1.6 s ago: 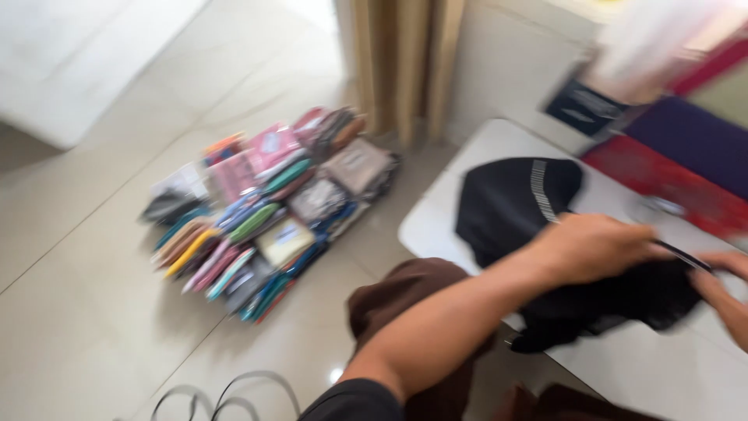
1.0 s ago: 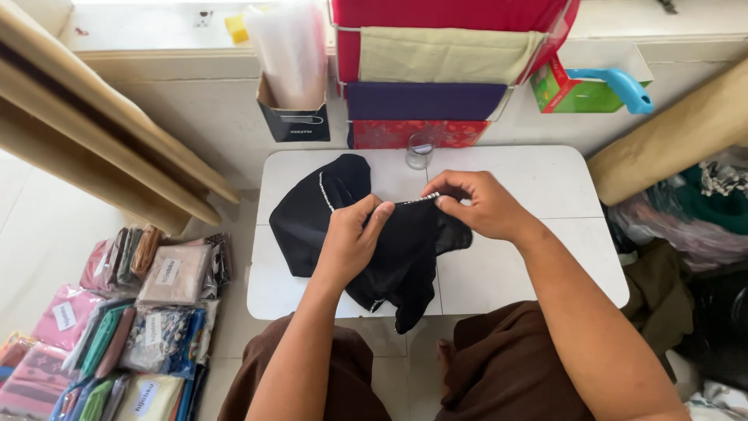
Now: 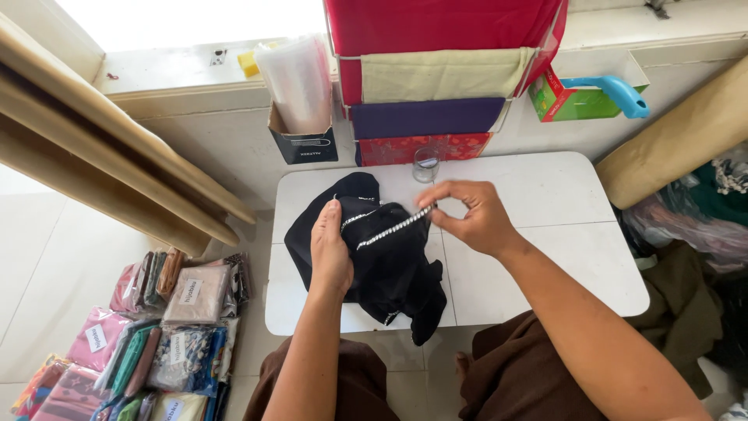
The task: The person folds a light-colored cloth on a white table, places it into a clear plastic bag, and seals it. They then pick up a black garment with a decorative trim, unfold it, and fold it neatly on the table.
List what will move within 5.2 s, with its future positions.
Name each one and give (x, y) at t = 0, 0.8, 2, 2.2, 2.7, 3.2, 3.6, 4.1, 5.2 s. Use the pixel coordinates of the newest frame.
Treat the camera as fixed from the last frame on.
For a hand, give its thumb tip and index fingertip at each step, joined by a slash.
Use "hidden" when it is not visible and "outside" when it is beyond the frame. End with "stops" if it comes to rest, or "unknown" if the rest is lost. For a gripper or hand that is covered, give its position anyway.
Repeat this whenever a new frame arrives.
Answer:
black sheer scarf with white trim: (376, 257) (387, 264) (385, 270) (392, 271) (401, 265) (405, 268) (384, 247) (442, 235) (417, 279)
left hand: (329, 207)/(345, 214) (390, 219)/(378, 192) (400, 239)/(415, 207) (386, 239)/(398, 203) (390, 248)/(382, 184) (405, 241)/(390, 186) (346, 214)/(351, 202) (264, 205)/(268, 205) (423, 241)/(421, 223)
right hand: (423, 212)/(418, 206) (414, 222)/(412, 222) (411, 245)/(414, 236) (414, 238)/(414, 227) (415, 224)/(418, 214) (414, 221)/(423, 193) (463, 181)/(466, 168) (625, 144)/(646, 139) (429, 228)/(415, 205)

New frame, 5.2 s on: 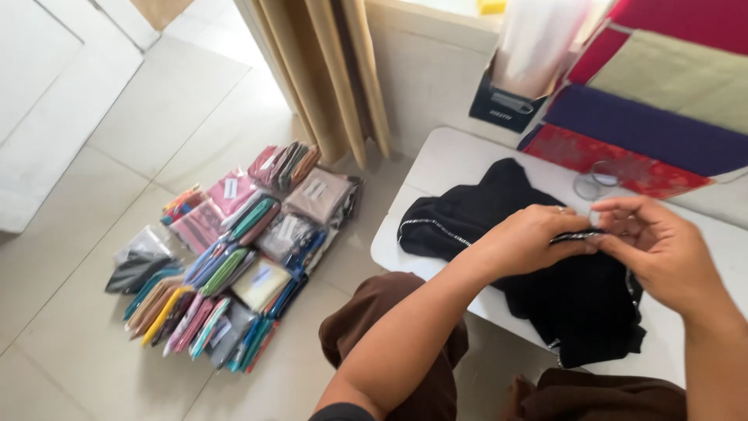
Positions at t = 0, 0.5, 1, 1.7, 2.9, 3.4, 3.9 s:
black sheer scarf with white trim: (555, 281) (540, 274) (549, 260) (540, 224) (444, 149) (481, 188) (494, 245)
left hand: (590, 248)/(595, 230) (594, 218)/(604, 198) (590, 194)/(593, 179) (505, 138)/(518, 137) unknown

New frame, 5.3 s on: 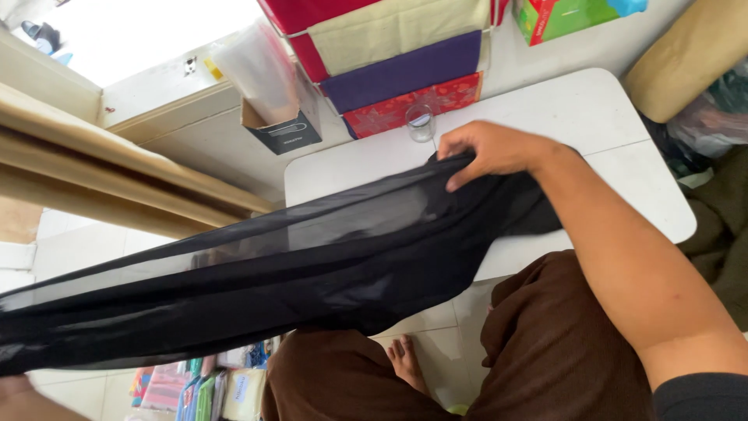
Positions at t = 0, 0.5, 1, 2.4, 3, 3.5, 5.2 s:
black sheer scarf with white trim: (316, 267) (350, 251) (425, 242) (328, 248) (355, 224) (370, 239) (362, 240)
right hand: (449, 188)/(442, 165) (537, 182)/(537, 134) (379, 214)/(375, 176) (342, 226)/(347, 196) (451, 134)/(430, 127) (407, 192)/(402, 188) (538, 147)/(528, 143)

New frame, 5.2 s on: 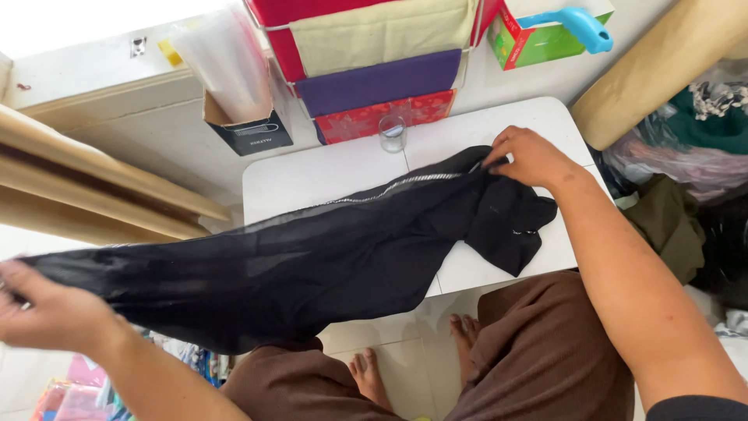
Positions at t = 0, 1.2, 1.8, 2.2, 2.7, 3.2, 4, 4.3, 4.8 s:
black sheer scarf with white trim: (321, 257) (324, 255) (368, 265) (367, 259) (358, 251) (351, 242) (351, 239) (351, 241) (342, 244)
right hand: (494, 168)/(485, 163) (474, 147)/(463, 142) (399, 189)/(396, 182) (404, 195)/(399, 169) (391, 207)/(387, 190) (405, 178)/(397, 177) (412, 177)/(411, 165) (409, 191)/(400, 197) (390, 202)/(394, 194)

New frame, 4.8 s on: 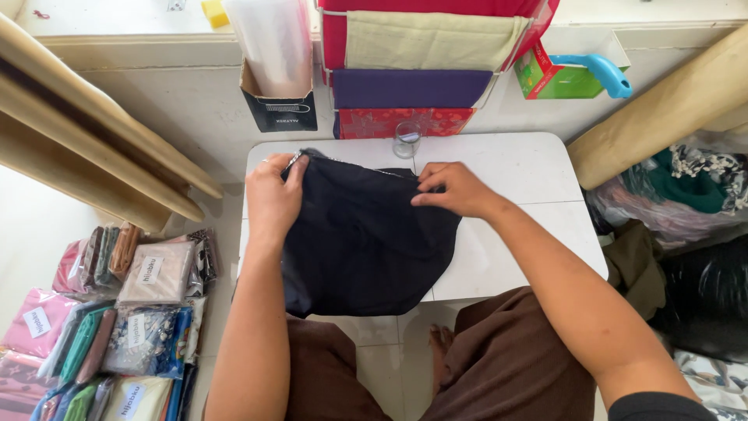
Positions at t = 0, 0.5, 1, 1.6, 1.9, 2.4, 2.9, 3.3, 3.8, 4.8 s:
black sheer scarf with white trim: (362, 237) (381, 258) (385, 244) (380, 241) (377, 245) (377, 246) (376, 240) (373, 245) (375, 244) (366, 240)
left hand: (305, 159)/(305, 162) (410, 207)/(410, 202) (365, 170)/(367, 172) (340, 186)/(342, 190) (335, 177)/(337, 183) (338, 181)/(341, 186) (335, 179)/(337, 185) (320, 174)/(321, 178) (347, 176)/(349, 183) (316, 174)/(317, 178)
right hand: (413, 205)/(417, 198) (418, 197)/(420, 200) (428, 196)/(425, 190) (440, 180)/(441, 171) (432, 194)/(435, 189) (436, 194)/(431, 186) (446, 181)/(449, 170) (445, 210)/(461, 202) (421, 193)/(415, 188) (427, 167)/(432, 133)

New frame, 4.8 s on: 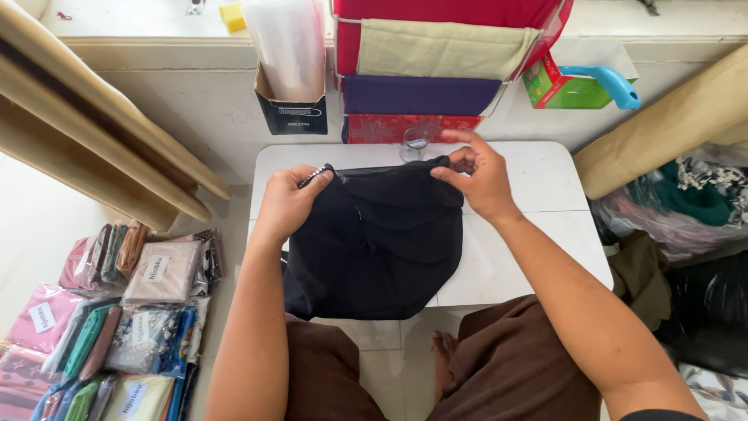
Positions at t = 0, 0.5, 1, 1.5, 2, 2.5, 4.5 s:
black sheer scarf with white trim: (374, 243) (384, 238) (412, 242) (412, 275) (402, 276) (409, 273) (415, 199)
left hand: (326, 177)/(327, 181) (268, 144)/(267, 152) (133, 145)/(128, 170) (346, 187)/(351, 192) (401, 215)/(396, 213) (402, 214)/(401, 217) outside
right hand: (436, 173)/(442, 140) (615, 144)/(603, 123) unknown

